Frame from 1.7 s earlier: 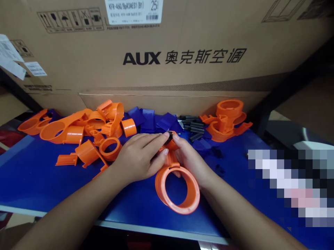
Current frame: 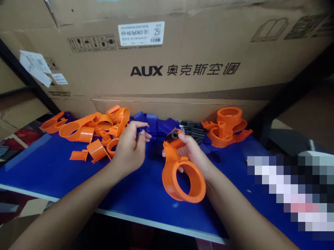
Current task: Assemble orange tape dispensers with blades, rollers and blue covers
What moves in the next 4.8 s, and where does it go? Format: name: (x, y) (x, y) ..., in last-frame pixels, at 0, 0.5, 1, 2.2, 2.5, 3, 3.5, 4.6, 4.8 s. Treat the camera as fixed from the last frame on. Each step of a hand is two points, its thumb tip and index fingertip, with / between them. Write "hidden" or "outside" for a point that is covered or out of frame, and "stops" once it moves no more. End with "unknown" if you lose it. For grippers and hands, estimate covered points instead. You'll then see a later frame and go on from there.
orange tape dispenser body: (181, 172) (171, 180) (171, 183) (161, 177) (160, 177) (158, 174) (158, 171) stops
black roller: (173, 135) (165, 141) (167, 146) (163, 143) (163, 143) (163, 142) (163, 141) hidden hidden
small blue side cap: (142, 130) (155, 146) (156, 151) (152, 144) (147, 144) (144, 137) (148, 139) (156, 144) (158, 146)
left hand: (143, 131)/(147, 126) (156, 147)/(158, 144) (157, 152)/(162, 149) (153, 147)/(158, 135) (148, 145)/(157, 130) (139, 131)/(154, 129) (157, 146)/(156, 130) (159, 146)/(151, 145) (161, 148)/(153, 147)
right hand: (175, 130)/(162, 141) (165, 140)/(159, 144) (165, 146)/(164, 150) (167, 138)/(158, 145) (169, 137)/(161, 145) (169, 136)/(161, 144) (169, 138)/(163, 141) (167, 141)/(162, 143) (166, 141)/(163, 142)

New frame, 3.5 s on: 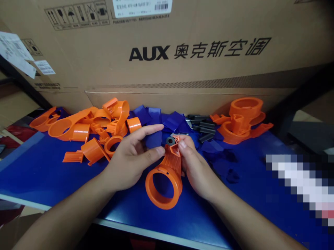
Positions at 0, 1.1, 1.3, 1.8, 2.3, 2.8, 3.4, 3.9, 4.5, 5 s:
orange tape dispenser body: (166, 177) (164, 177) (166, 176) (166, 172) (169, 169) (174, 162) (171, 164) (168, 165) (168, 167) (171, 169)
black roller: (171, 141) hidden hidden hidden (169, 143) (176, 141) (174, 143) (173, 144) (174, 145) (177, 146)
small blue side cap: (153, 140) (164, 146) (167, 148) (164, 147) (164, 151) (166, 156) (163, 154) (159, 157) (161, 158) (162, 160)
left hand: (165, 149)/(164, 128) (168, 149)/(157, 146) (170, 151)/(159, 148) (172, 150)/(163, 139) (170, 153)/(165, 145) (168, 155)/(165, 147) (174, 161)/(170, 144) (175, 166)/(163, 153) (171, 162)/(169, 149) (170, 162)/(171, 148)
right hand: (179, 137)/(170, 140) (178, 141)/(169, 142) (177, 142)/(170, 141) (178, 144)/(173, 141) (180, 150)/(179, 138) (176, 157)/(181, 135) (177, 158)/(180, 138) (172, 164)/(177, 141) (172, 164)/(174, 138) (172, 164)/(179, 134)

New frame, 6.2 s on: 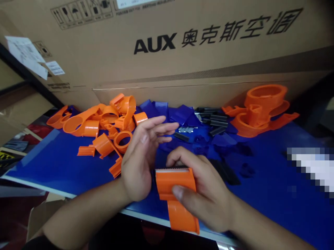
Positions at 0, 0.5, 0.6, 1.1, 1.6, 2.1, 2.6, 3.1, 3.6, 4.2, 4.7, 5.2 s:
orange tape dispenser body: (176, 196) (170, 207) (172, 206) (175, 208) (178, 202) (203, 194) (184, 198) (181, 205) (167, 162) (187, 112) (212, 105) (199, 112)
black roller: (173, 167) (169, 184) (169, 181) (167, 171) hidden hidden hidden hidden hidden hidden hidden hidden
small blue side cap: hidden hidden hidden hidden hidden (180, 153) (177, 147) (178, 151) hidden hidden hidden hidden
curved blue cover: (182, 115) (182, 115) (182, 115) (182, 115) (182, 115) (182, 115) (182, 115) (182, 115) (189, 110) (138, 108) (166, 125) (168, 125)
left hand: (144, 130)/(164, 119) (150, 137)/(184, 123) (150, 136)/(185, 123) (140, 132)/(166, 118) (149, 136)/(169, 122) (200, 173)/(188, 131) (186, 155)/(187, 135) (169, 117)/(171, 115) (196, 105)/(188, 100) (149, 120)/(124, 97) (171, 144)/(152, 108) (175, 144)/(157, 107)
right hand: (171, 185)/(173, 174) (164, 199)/(159, 175) (165, 198)/(161, 173) (167, 188)/(167, 172) (171, 180)/(169, 161) (206, 140)/(193, 140) (189, 132)/(172, 133) (171, 148)/(167, 149) (182, 131)/(182, 135) (214, 117)/(200, 120) (223, 120)/(201, 117) (221, 112)/(190, 117)

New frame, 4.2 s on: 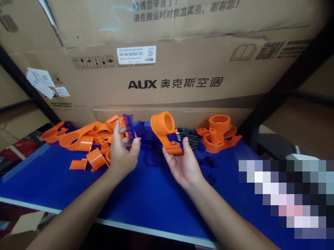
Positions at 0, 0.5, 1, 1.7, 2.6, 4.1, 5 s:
orange tape dispenser body: (166, 132) (182, 128) (173, 133) (158, 147) (155, 151) stops
curved blue cover: (129, 128) (149, 141) (151, 141) (152, 153) (150, 157) stops
left hand: (136, 137)/(119, 119) (153, 156)/(139, 128) (156, 156)/(143, 128) (140, 151)/(159, 142) (139, 152)/(157, 149) (135, 151)/(156, 147) (136, 152)/(156, 150)
right hand: (184, 136)/(175, 138) (190, 139)/(174, 136) (185, 133)/(166, 136) (165, 141)/(155, 150) (157, 149)/(154, 143) (160, 146)/(154, 143) (159, 147)/(153, 147)

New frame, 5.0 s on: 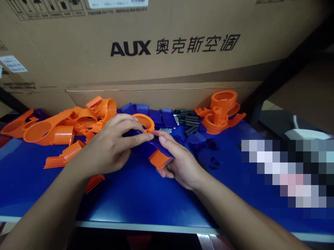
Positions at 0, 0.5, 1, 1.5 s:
orange tape dispenser body: (152, 139) (160, 145) (167, 141) (169, 144)
curved blue cover: (146, 145) (149, 138) (154, 123) (154, 123)
left hand: (127, 141)/(153, 137) (133, 142)/(156, 126) (158, 138)/(154, 143) (159, 139)/(154, 146)
right hand: (158, 133)/(149, 133) (164, 132)/(152, 131) (169, 126)/(161, 138) (171, 126)/(162, 137)

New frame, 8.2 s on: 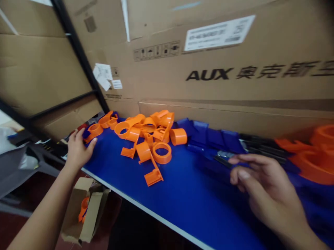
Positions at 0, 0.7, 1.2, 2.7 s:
right hand: (233, 172)/(240, 159) (285, 157)/(301, 159) (256, 158)/(264, 154) outside

